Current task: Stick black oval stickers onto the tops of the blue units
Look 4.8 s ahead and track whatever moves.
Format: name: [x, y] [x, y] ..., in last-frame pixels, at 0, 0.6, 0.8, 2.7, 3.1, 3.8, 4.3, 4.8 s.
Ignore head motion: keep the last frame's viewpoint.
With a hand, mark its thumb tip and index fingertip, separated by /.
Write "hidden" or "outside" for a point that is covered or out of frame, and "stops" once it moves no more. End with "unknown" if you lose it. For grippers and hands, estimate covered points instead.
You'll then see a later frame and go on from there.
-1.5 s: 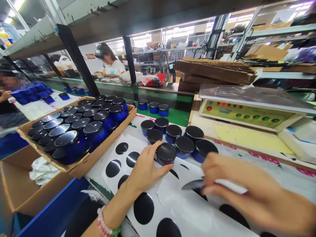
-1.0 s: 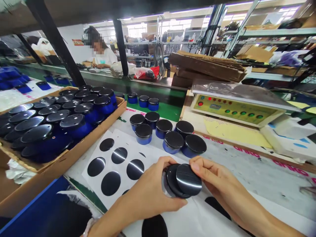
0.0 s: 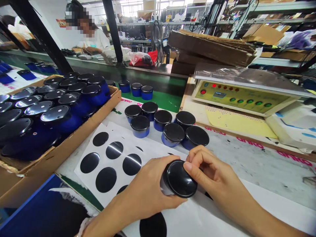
blue unit with black top: [179, 179] [178, 179] [178, 179] [200, 164] stops
blue unit with black top: [140, 126] [140, 126] [140, 126] [138, 135] [170, 195] [170, 205] stops
black oval sticker: [182, 178] [181, 178] [180, 179] [202, 161] stops
black oval sticker: [153, 225] [153, 225] [153, 225] [184, 225] [182, 194] [175, 204] [174, 202] [172, 203]
left hand: [184, 197]/[185, 162] [183, 196]/[183, 160] [183, 199]/[183, 161] [147, 148]/[136, 125] [175, 216]/[170, 174] [177, 224]/[175, 182] [176, 222]/[175, 183] [176, 219]/[173, 179]
right hand: [185, 160]/[193, 174] [185, 161]/[194, 174] [184, 161]/[193, 174] [207, 232]/[207, 233] [186, 181]/[191, 192] [179, 186]/[186, 201] [179, 183]/[187, 199] [183, 198]/[177, 205]

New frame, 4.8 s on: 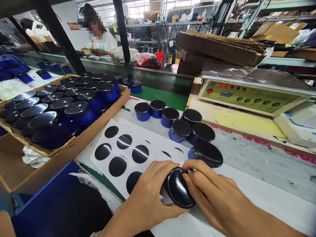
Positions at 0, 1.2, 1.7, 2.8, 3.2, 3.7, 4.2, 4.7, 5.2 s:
blue unit with black top: [179, 188] [210, 153] stops
blue unit with black top: [180, 130] [180, 130] [180, 130] [174, 165] [174, 173] [176, 185] stops
black oval sticker: [181, 188] [211, 151] stops
black oval sticker: [133, 182] [133, 182] [158, 188] [183, 148] [198, 187] [180, 184] stops
left hand: [184, 202]/[182, 167] [131, 167]/[141, 153] [146, 153]/[148, 140] [175, 173]/[168, 146] [174, 184]/[168, 154] [178, 200]/[173, 168] stops
right hand: [191, 182]/[186, 188] [160, 212]/[150, 201] [169, 177]/[172, 180] [185, 137]/[190, 146] [195, 163]/[201, 174] [184, 162]/[190, 176] [184, 163]/[190, 177] [184, 167]/[191, 179] [185, 170]/[191, 179]

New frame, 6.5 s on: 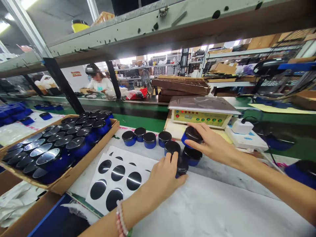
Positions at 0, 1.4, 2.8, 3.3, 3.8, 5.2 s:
blue unit with black top: [193, 137] [113, 121] stops
blue unit with black top: [192, 156] [152, 123] [145, 121] stops
blue unit with black top: [181, 167] [103, 120] stops
blue unit with black top: [129, 138] [129, 138] [129, 138] [129, 138] [127, 147] [134, 172]
black oval sticker: [194, 134] [113, 119] stops
black oval sticker: [182, 164] [103, 118] stops
black oval sticker: [134, 180] [134, 180] [134, 180] [133, 187] [141, 156] [137, 171]
left hand: [187, 180]/[178, 157] [122, 148]/[123, 143] [145, 146]/[149, 134] [124, 164]/[120, 173] [133, 153]/[129, 141] [140, 181]/[133, 160]
right hand: [188, 140]/[186, 124] [144, 121]/[145, 117] [136, 185]/[130, 183] [134, 185]/[126, 184] [139, 146]/[145, 153] [137, 160]/[140, 166]

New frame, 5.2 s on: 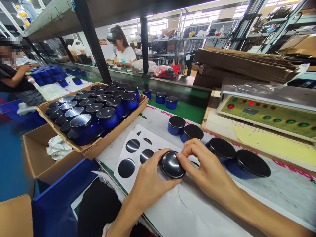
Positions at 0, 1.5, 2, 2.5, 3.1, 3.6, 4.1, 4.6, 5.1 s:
blue unit with black top: [171, 165] [154, 122] stops
blue unit with black top: [176, 125] [176, 125] [176, 125] [176, 141] [180, 172] [180, 173] stops
black oval sticker: [173, 164] [155, 119] stops
black oval sticker: [147, 156] [147, 156] [148, 158] [198, 147] [182, 171] [182, 172] stops
left hand: [178, 178]/[170, 150] [156, 125]/[153, 114] [158, 127]/[155, 113] [183, 153]/[177, 128] [184, 186]/[183, 157] [184, 185]/[183, 158] [184, 185]/[183, 159] [186, 186]/[185, 160] [183, 190]/[189, 159]
right hand: [180, 154]/[185, 162] [145, 166]/[139, 158] [153, 161]/[149, 161] [212, 140]/[213, 149] [191, 155]/[193, 165] [190, 157]/[195, 168] [190, 159]/[195, 168] [190, 162]/[195, 170] [188, 162]/[200, 176]

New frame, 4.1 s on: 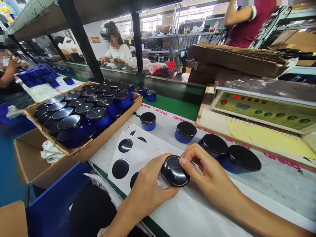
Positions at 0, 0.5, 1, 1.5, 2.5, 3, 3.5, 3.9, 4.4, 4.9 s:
blue unit with black top: [174, 171] [175, 173] [174, 173] [164, 125] stops
blue unit with black top: [186, 132] [186, 132] [186, 132] [186, 132] [147, 152] [173, 176] [173, 177] [174, 177] [176, 180] [179, 161]
black oval sticker: [176, 170] [177, 172] [175, 172] [170, 152] [163, 123] stops
black oval sticker: [134, 180] [134, 180] [134, 180] [134, 180] [155, 211] [175, 176] [175, 175] [175, 176] [178, 179] [180, 159]
left hand: [177, 184]/[176, 157] [178, 184]/[177, 158] [176, 188]/[181, 157] [178, 136]/[181, 114] [157, 163]/[146, 140] [179, 195]/[171, 161] [180, 194]/[173, 162] [180, 193]/[173, 160] [182, 197]/[174, 162] [189, 174]/[196, 150]
right hand: [182, 157]/[187, 166] [182, 160]/[187, 168] [180, 160]/[192, 173] [170, 218]/[160, 209] [165, 209]/[170, 213] [179, 165]/[190, 175] [176, 163]/[188, 174] [178, 163]/[188, 175] [181, 170]/[196, 177] [213, 222]/[251, 233]

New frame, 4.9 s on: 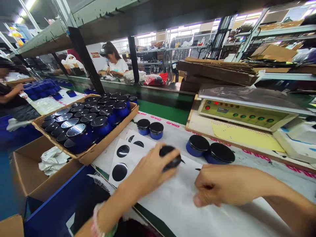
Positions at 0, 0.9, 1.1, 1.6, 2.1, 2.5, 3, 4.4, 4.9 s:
blue unit with black top: [170, 158] [171, 131] stops
blue unit with black top: [197, 145] [197, 145] [197, 145] [197, 145] [198, 145] [178, 169] [178, 176] [177, 177] [190, 142]
black oval sticker: [170, 155] [172, 128] stops
black oval sticker: [119, 172] [119, 172] [120, 172] [109, 161] [208, 130] [200, 150] [178, 172] [178, 174] [193, 139]
left hand: [176, 166]/[181, 146] [120, 173]/[124, 170] [116, 174]/[119, 166] [102, 163]/[106, 164] [199, 153]/[196, 128] [191, 180]/[177, 141] [181, 189]/[166, 149] [181, 189]/[171, 153] [194, 154]/[200, 138]
right hand: [192, 198]/[218, 202] [147, 198]/[138, 186] [148, 200]/[139, 186] [149, 201]/[140, 188] [215, 126]/[212, 129] [209, 147]/[209, 150] [182, 156]/[188, 167] [182, 162]/[187, 171] [206, 224]/[222, 235]

